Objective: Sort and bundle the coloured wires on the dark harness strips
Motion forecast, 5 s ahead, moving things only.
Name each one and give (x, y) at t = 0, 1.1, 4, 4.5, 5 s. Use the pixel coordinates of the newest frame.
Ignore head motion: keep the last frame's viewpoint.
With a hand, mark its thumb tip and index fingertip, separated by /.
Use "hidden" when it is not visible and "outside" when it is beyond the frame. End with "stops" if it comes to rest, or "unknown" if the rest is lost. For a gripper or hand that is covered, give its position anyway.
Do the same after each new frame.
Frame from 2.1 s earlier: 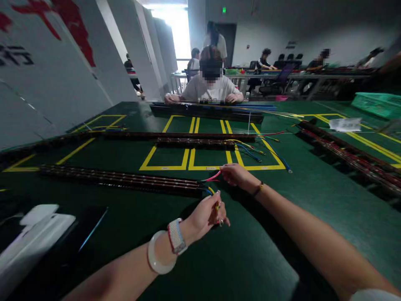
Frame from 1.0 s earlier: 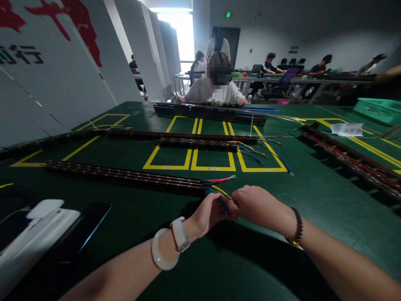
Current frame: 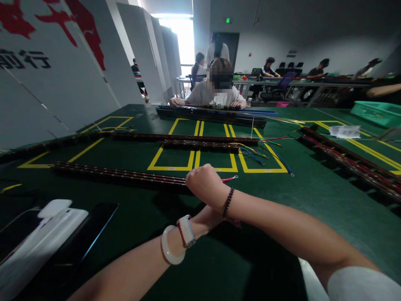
left hand: (237, 204)/(236, 202) (230, 196)/(225, 210) (224, 201)/(237, 205) (227, 200)/(236, 207) (228, 200)/(238, 204)
right hand: (191, 178)/(195, 182) (228, 180)/(233, 186) (223, 174)/(216, 178) (234, 197)/(218, 174) (233, 202)/(231, 196)

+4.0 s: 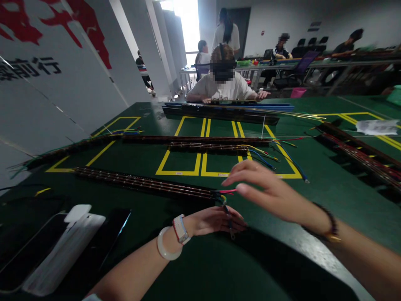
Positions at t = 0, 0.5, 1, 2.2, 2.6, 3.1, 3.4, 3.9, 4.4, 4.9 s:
red wire with ring terminal: (229, 191) (229, 191) (230, 193) (225, 203) (228, 203) (228, 205) (229, 204) (230, 203) (233, 200) (228, 185)
yellow wire with ring terminal: (224, 199) (224, 199) (232, 199) (226, 207) (228, 205) (227, 207) (237, 214) (237, 213) (234, 210) (229, 207)
blue wire with ring terminal: (227, 213) (227, 214) (228, 215) (221, 206) (222, 205) (222, 205) (224, 206) (227, 208) (230, 211) (225, 206)
left hand: (230, 215)/(244, 219) (234, 213)/(243, 219) (235, 213)/(245, 216) (234, 208)/(239, 209) (236, 205)/(239, 208) (237, 205)/(239, 210) (238, 205)/(240, 211) (239, 207)/(242, 210) (240, 208)/(243, 213) (237, 205)/(238, 217)
right hand: (229, 195)/(222, 197) (241, 211)/(225, 184) (240, 212)/(238, 204) (233, 219)/(229, 206) (242, 221)/(238, 212) (243, 221)/(245, 220) (243, 221)/(247, 226) (245, 215)/(251, 221) (246, 204)/(251, 212) (233, 173)/(238, 179)

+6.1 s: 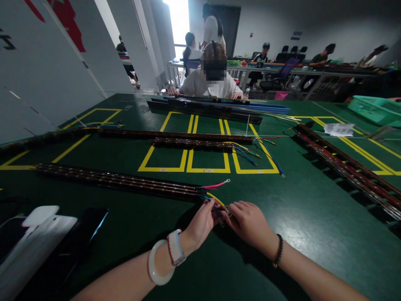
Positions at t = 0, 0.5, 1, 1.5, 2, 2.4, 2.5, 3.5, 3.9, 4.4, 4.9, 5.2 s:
red wire with ring terminal: (216, 186) (216, 186) (215, 185) (215, 185) (212, 186) (212, 185) (212, 185) (215, 189) (215, 194) (212, 195) stops
yellow wire with ring terminal: (217, 200) (215, 198) (211, 195) (208, 193) (208, 193) (208, 193) (208, 193) (216, 200) (214, 201) (217, 201) hidden hidden
blue wire with ring terminal: (213, 204) (205, 197) (210, 203) (215, 209) (211, 207) (208, 205) (208, 206) (218, 213) (218, 213) (218, 211) (206, 200) (207, 200)
right hand: (225, 213)/(228, 216) (210, 191)/(215, 197) (197, 193)/(208, 197) (223, 174)/(224, 183) (220, 182)/(228, 189) (220, 182)/(226, 190) (220, 183)/(226, 190) (222, 189)/(225, 198) (222, 213)/(227, 210) (223, 207)/(225, 212) (223, 215)/(216, 205) (220, 216)/(217, 206)

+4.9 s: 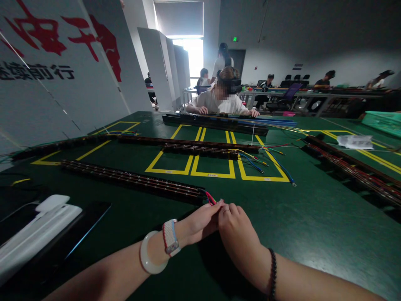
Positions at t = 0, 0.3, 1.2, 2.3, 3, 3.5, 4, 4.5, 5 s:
red wire with ring terminal: (211, 199) (212, 199) (213, 200) (218, 191) (216, 190) (216, 190) (216, 190) (216, 190) (220, 191)
yellow wire with ring terminal: hidden hidden (221, 214) (216, 205) (217, 207) (216, 193) stops
blue wire with ring terminal: (208, 201) (209, 201) (212, 206) (213, 205) (211, 203) (210, 198) (212, 202) (214, 206) (217, 213)
left hand: (224, 204)/(227, 209) (225, 203)/(227, 211) (227, 204)/(231, 214) (223, 202)/(224, 213) (222, 203)/(224, 210) (221, 200)/(224, 212) (224, 213)/(228, 219) (218, 203)/(224, 216) (219, 204)/(223, 212)
right hand: (225, 220)/(219, 209) (223, 221)/(219, 210) (227, 220)/(235, 228) (230, 189)/(241, 200) (225, 227)/(228, 230) (225, 193)/(232, 202) (200, 181)/(201, 187) (235, 179)/(235, 184) (228, 190)/(238, 198)

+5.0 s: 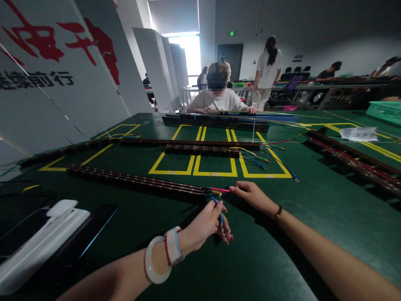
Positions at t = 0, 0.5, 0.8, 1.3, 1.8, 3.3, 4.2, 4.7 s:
red wire with ring terminal: (222, 191) (222, 189) (221, 189) (221, 189) (220, 189) (216, 197) stops
blue wire with ring terminal: (220, 212) (213, 203) (213, 206) (220, 217) (219, 212) (213, 200) stops
left hand: (222, 203)/(227, 211) (225, 208)/(214, 222) (227, 208)/(217, 223) (227, 211)/(231, 218) (224, 204)/(229, 214) (227, 204)/(231, 206) (227, 201)/(230, 206) (229, 202)/(232, 210)
right hand: (230, 188)/(241, 196) (231, 188)/(239, 196) (230, 189)/(240, 196) (230, 191)/(216, 190) (230, 201)/(220, 183) (228, 216)/(225, 209) (227, 217)/(222, 204) (233, 215)/(228, 211)

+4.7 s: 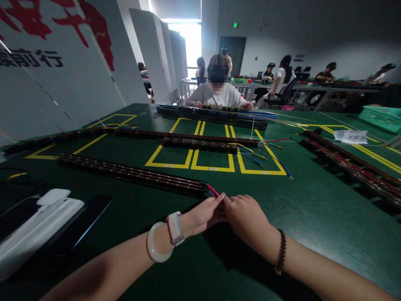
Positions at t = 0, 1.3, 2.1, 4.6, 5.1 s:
red wire with ring terminal: (214, 191) (219, 184) (223, 184) stops
yellow wire with ring terminal: hidden (216, 195) (219, 198) (217, 185) (217, 185)
blue wire with ring terminal: (211, 195) (213, 195) (213, 195) (218, 200) (214, 199)
left hand: (226, 196)/(229, 204) (226, 197)/(226, 211) (225, 196)/(227, 204) (226, 197)/(223, 208) unknown
right hand: (229, 209)/(225, 205) (230, 184)/(234, 185) (227, 211)/(232, 217) unknown

